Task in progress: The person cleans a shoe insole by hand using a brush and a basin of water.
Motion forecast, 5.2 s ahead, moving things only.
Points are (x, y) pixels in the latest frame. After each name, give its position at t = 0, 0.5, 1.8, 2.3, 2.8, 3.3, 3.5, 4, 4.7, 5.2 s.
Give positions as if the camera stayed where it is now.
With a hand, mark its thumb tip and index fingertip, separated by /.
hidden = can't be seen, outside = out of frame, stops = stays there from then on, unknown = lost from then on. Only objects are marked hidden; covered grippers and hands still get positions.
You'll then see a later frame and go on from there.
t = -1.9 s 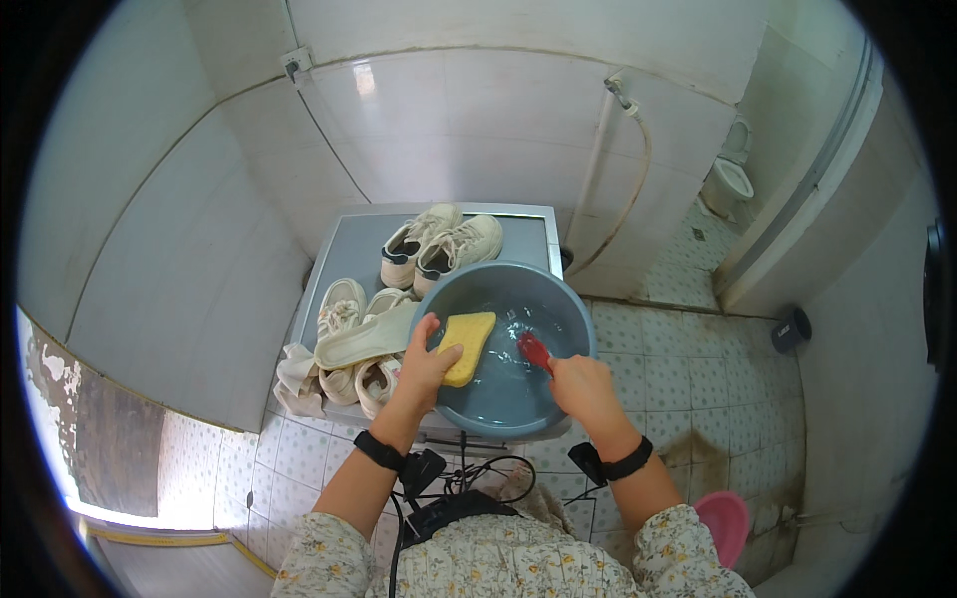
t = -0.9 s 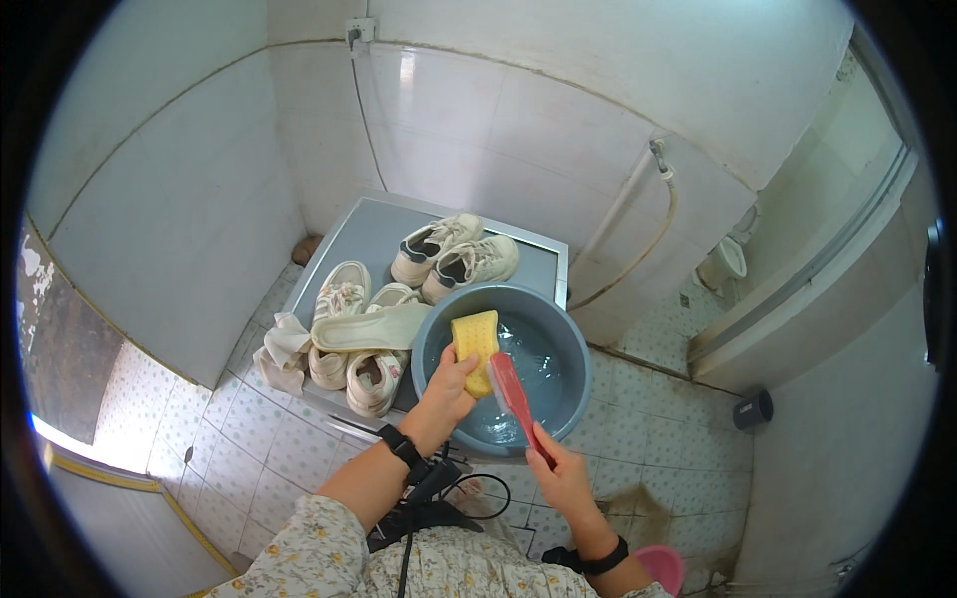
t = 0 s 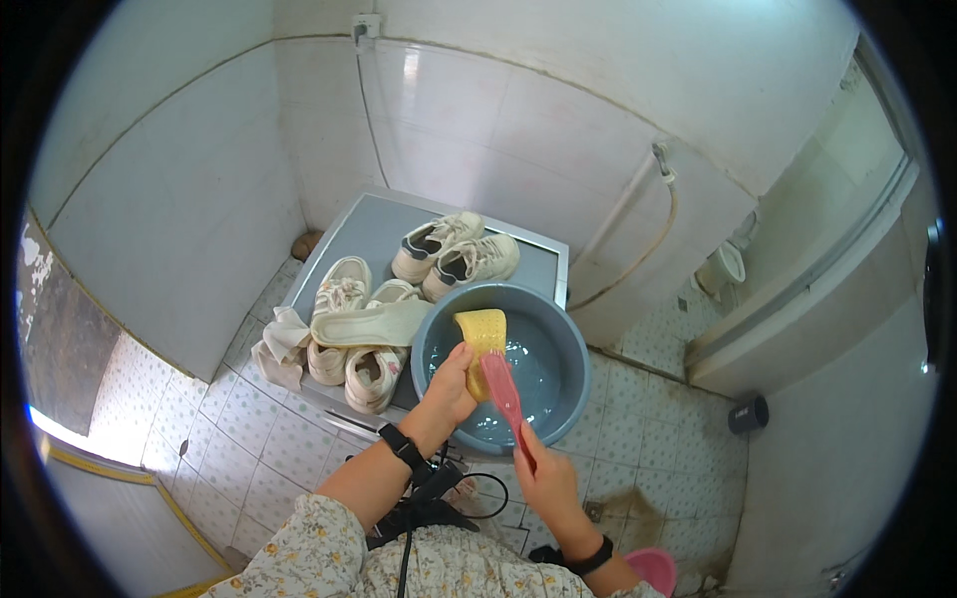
pink scrub brush: (507, 401) (511, 381) (498, 385) (490, 415) (506, 426) (518, 416) (524, 404) (547, 387) (508, 385) (498, 369)
left hand: (473, 347)/(485, 337) (475, 348)/(483, 337) (477, 359)/(487, 333) (437, 332)/(479, 333) (469, 350)/(489, 343) (476, 354)/(502, 352) (477, 355)/(499, 356) (473, 347)/(487, 336) stops
right hand: (515, 448)/(521, 419) (527, 430)/(534, 400) (512, 438)/(518, 410) (508, 471)/(513, 442) (530, 479)/(534, 452) (552, 452)/(547, 432) (553, 446)/(555, 424) (560, 427)/(560, 406) (519, 436)/(525, 408) (513, 423)/(517, 396)

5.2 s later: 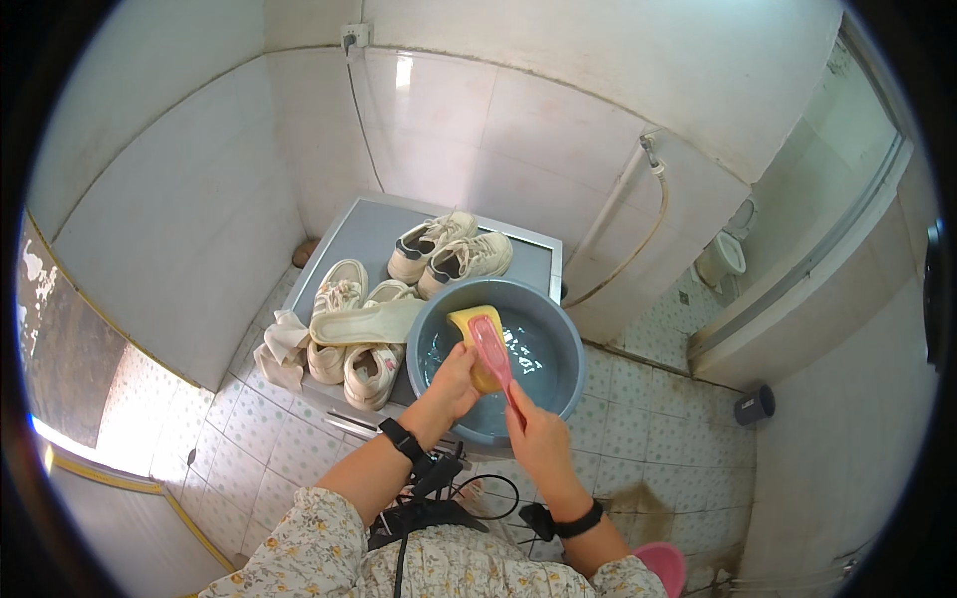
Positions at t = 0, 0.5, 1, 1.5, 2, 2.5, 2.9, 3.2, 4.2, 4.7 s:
yellow and white insole: (477, 341) (484, 361) (496, 357) (498, 347) (482, 354) (481, 368) (484, 371) (484, 370) (481, 357) (476, 362)
pink scrub brush: (496, 362) (532, 378) (524, 349) (531, 342) (508, 361) (502, 377) (505, 354) (502, 355) (486, 358) (483, 352)
left hand: (476, 346)/(488, 338) (488, 355)/(492, 348) (500, 361)/(499, 330) (498, 355)/(493, 322) (490, 360)/(483, 325) (482, 374)/(491, 338) (484, 376)/(493, 335) (480, 376)/(491, 335) (450, 327)/(488, 336) (442, 327)/(485, 331)
right hand: (513, 415)/(516, 388) (550, 405)/(547, 384) (539, 393)/(542, 370) (549, 390)/(551, 369) (523, 414)/(528, 387) (517, 430)/(522, 404) (516, 406)/(519, 380) (521, 404)/(526, 379) (501, 412)/(508, 386) (499, 408)/(507, 383)

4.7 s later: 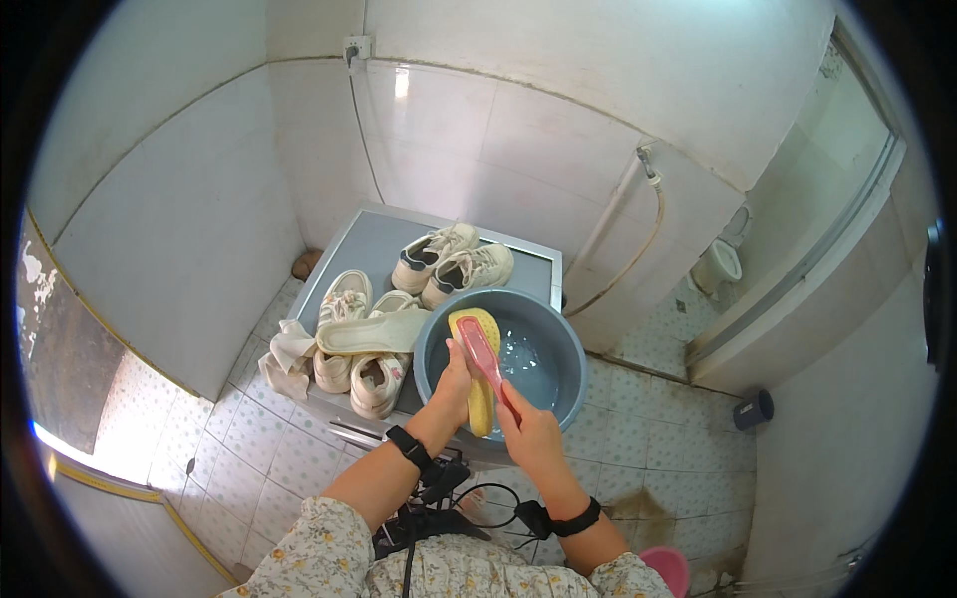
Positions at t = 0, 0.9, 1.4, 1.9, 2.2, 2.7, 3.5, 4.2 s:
yellow and white insole: (477, 371) (482, 368) (492, 374) (498, 375) (492, 373) (496, 371) (477, 373) (483, 379)
pink scrub brush: (484, 360) (536, 381) (508, 408) (506, 398) (496, 403) (505, 419) (528, 380) (527, 406)
left hand: (443, 338)/(485, 341) (467, 352)/(472, 339) (474, 351)/(482, 338) (470, 350)/(488, 344) (464, 348)/(485, 344) (464, 348)/(485, 345) (471, 355)/(476, 345) (474, 358)/(479, 348)
right hand: (502, 415)/(508, 390) (546, 424)/(550, 400) (527, 450)/(529, 423) (518, 442)/(523, 415) (511, 449)/(515, 421) (522, 464)/(524, 436) (546, 407)/(547, 389) (539, 449)/(544, 424)

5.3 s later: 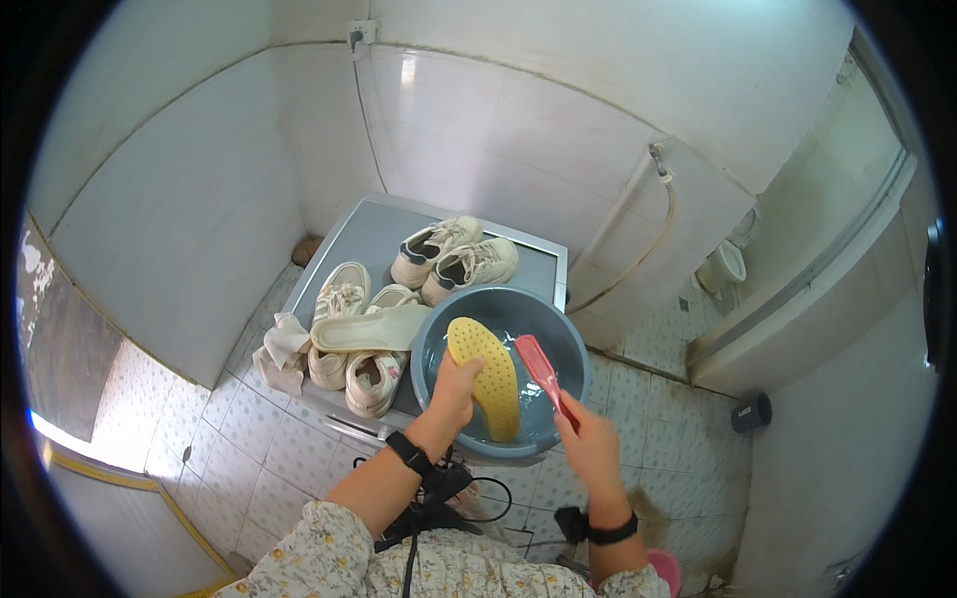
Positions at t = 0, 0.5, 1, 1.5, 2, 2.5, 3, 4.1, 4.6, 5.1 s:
yellow and white insole: (487, 377) (492, 380) (491, 382) (492, 382) (502, 385) (497, 386) (471, 376) (476, 381) (482, 356) (466, 360)
pink scrub brush: (544, 377) (522, 375) (512, 375) (503, 349) (485, 367) (480, 386) (523, 368) (528, 336) (515, 356) (508, 362)
left hand: (479, 354)/(477, 340) (483, 358)/(477, 334) (484, 363)/(479, 333) (487, 378)/(488, 334) (447, 335)/(487, 336) (431, 335)/(471, 328) (460, 344)/(460, 327) (462, 349)/(458, 327) (466, 338)/(479, 323) (436, 337)/(446, 324)
right hand: (558, 421)/(562, 397) (542, 419)/(547, 395) (525, 427)/(532, 400) (522, 406)/(526, 379) (505, 424)/(508, 395) (506, 446)/(509, 417) (540, 404)/(545, 380) (554, 386)/(547, 362) (527, 411)/(540, 380) (517, 414)/(525, 385)

